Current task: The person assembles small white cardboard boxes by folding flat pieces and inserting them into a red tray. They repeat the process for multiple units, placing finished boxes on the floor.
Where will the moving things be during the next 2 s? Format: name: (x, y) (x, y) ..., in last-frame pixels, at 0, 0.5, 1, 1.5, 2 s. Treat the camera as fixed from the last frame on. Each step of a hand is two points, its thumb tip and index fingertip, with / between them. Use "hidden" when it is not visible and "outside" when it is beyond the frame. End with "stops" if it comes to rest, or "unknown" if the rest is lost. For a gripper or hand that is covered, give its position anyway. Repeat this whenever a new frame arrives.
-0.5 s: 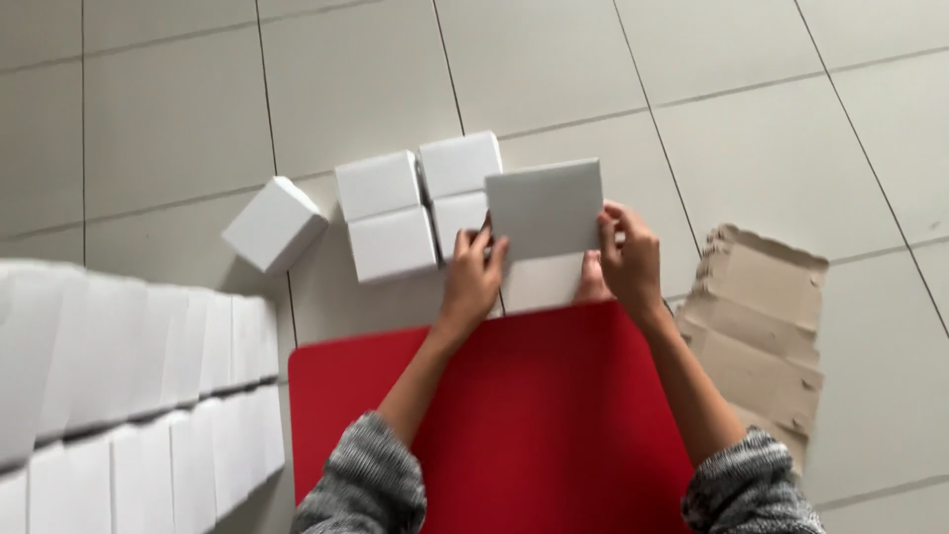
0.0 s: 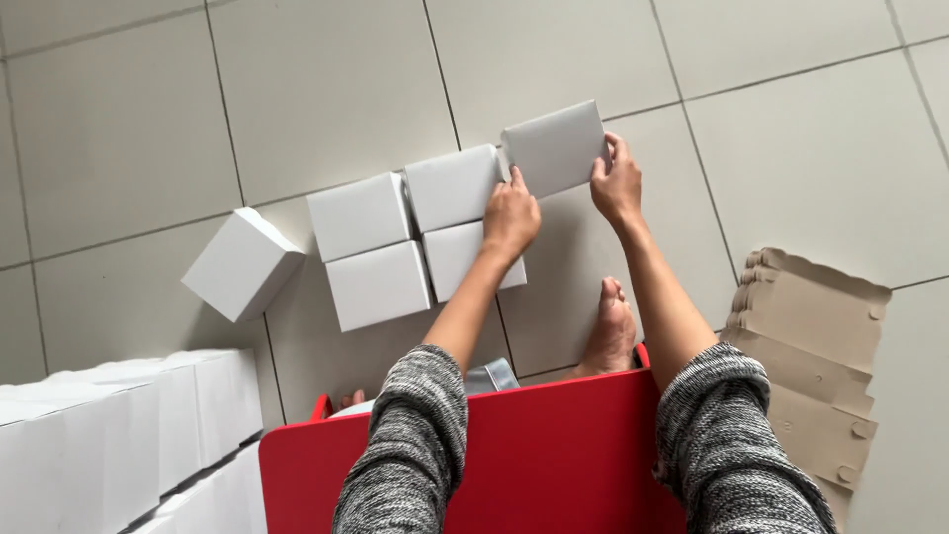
small white cardboard box: (556, 148) (548, 164) (546, 167) (559, 178) (559, 178)
left hand: (528, 200)/(512, 170) (488, 206)/(466, 171) (496, 202)/(481, 169) (534, 205)/(508, 165) outside
right hand: (599, 159)/(607, 133) (581, 178)/(596, 152) (580, 182)/(594, 155) (655, 139)/(696, 112) (752, 526)/(718, 513)

